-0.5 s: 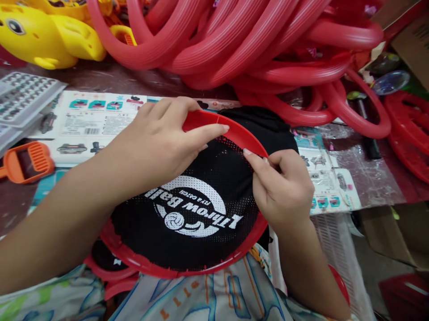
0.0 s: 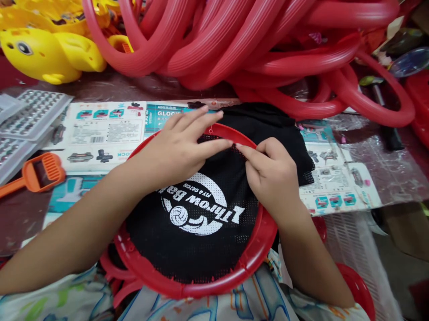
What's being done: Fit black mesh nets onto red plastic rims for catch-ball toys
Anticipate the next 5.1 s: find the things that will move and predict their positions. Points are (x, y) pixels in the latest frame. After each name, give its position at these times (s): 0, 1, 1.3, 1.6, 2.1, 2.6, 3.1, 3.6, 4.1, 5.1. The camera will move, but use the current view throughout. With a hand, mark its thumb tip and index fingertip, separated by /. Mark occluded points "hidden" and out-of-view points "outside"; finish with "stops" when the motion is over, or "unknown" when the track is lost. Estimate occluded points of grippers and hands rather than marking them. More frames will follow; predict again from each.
left hand: (202, 147)/(226, 139) (204, 149)/(227, 140) (206, 150)/(228, 140) (207, 149)/(226, 140) (204, 157)/(237, 155) (206, 160)/(233, 158) (206, 160)/(232, 158) (207, 160)/(234, 158) (201, 152)/(214, 146) (253, 177)/(256, 179)
right hand: (248, 152)/(235, 145) (245, 151)/(231, 145) (244, 152)/(233, 149) (255, 152)/(244, 136) (256, 158)/(249, 142) (259, 160)/(260, 140) (258, 165)/(258, 146) (274, 170)/(270, 161) (241, 233)/(253, 210) (253, 203)/(244, 195)

